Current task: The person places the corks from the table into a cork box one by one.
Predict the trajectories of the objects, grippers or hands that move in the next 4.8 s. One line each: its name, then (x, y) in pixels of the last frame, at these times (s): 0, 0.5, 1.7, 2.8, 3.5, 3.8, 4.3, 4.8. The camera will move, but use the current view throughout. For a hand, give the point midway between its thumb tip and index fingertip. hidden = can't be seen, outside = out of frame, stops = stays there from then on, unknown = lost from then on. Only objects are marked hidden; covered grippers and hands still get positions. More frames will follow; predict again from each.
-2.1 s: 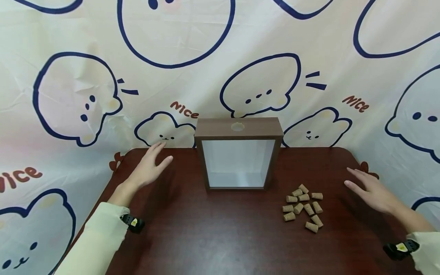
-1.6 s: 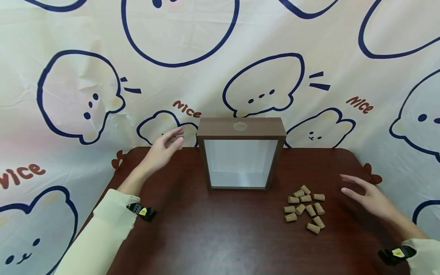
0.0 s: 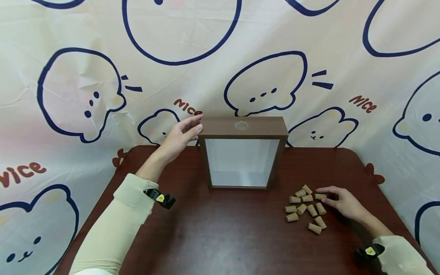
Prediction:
tan cork: (320, 196) (322, 196) (333, 151) (290, 118) (261, 115) (257, 115) stops
right hand: (314, 195) (316, 194) (328, 149) (284, 117) (254, 114) (251, 114) (249, 111) (248, 111)

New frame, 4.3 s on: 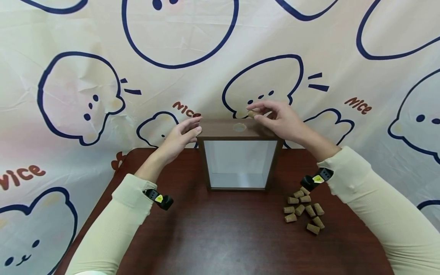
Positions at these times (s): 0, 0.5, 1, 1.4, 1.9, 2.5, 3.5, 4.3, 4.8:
tan cork: (252, 114) (252, 113) (245, 116) (241, 119) (249, 174) stops
right hand: (246, 113) (245, 113) (239, 114) (235, 117) (241, 117) (304, 146) (331, 194) (313, 202) (312, 207)

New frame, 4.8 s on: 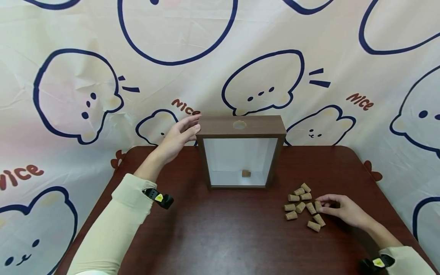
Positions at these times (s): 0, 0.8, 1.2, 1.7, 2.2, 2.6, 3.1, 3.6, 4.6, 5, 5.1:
tan cork: (318, 206) (323, 199) (327, 188) (328, 168) (317, 141) (305, 119) (276, 112) (262, 113) (241, 118) (223, 174) (223, 174)
right hand: (313, 204) (319, 197) (324, 186) (323, 167) (312, 140) (299, 118) (270, 108) (256, 111) (235, 116) (237, 117) (239, 117)

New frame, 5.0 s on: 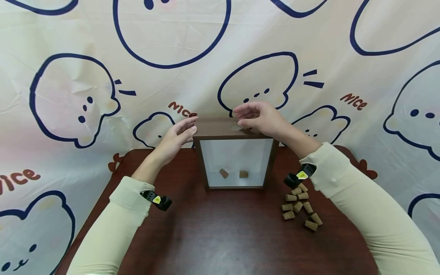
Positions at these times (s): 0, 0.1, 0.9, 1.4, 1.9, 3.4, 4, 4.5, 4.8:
tan cork: (303, 188) (303, 188) (303, 188) (303, 188) (303, 188) (301, 187) (304, 188) (307, 183) (310, 178)
tan cork: (296, 192) (296, 192) (296, 192) (296, 192) (296, 192) (298, 193) (250, 224) stops
right hand: (232, 118) (235, 118) (309, 165) (322, 179) (316, 184) (297, 186) (300, 187) (304, 180) (307, 175)

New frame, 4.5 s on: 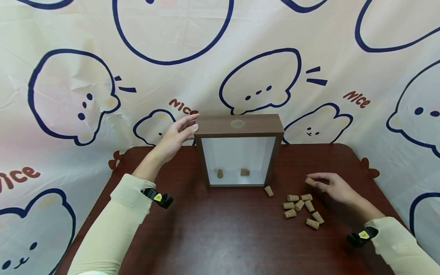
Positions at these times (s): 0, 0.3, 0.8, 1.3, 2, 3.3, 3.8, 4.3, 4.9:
tan cork: (310, 182) (313, 177) (322, 161) (325, 146) (311, 128) (260, 116) (247, 116) (241, 117) (227, 179)
right hand: (306, 179) (309, 174) (319, 159) (321, 143) (307, 126) (257, 114) (243, 114) (237, 116) (234, 117)

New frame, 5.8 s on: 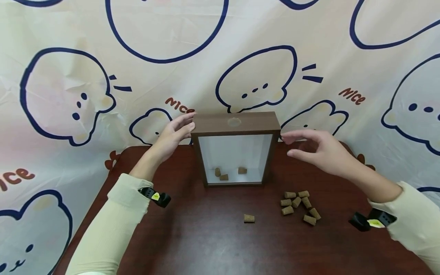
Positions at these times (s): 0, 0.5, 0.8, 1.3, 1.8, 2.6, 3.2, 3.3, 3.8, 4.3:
right hand: (280, 145) (307, 172) (322, 183) (330, 197) (324, 206) (310, 209) (307, 207) (307, 206) (305, 205) (310, 203)

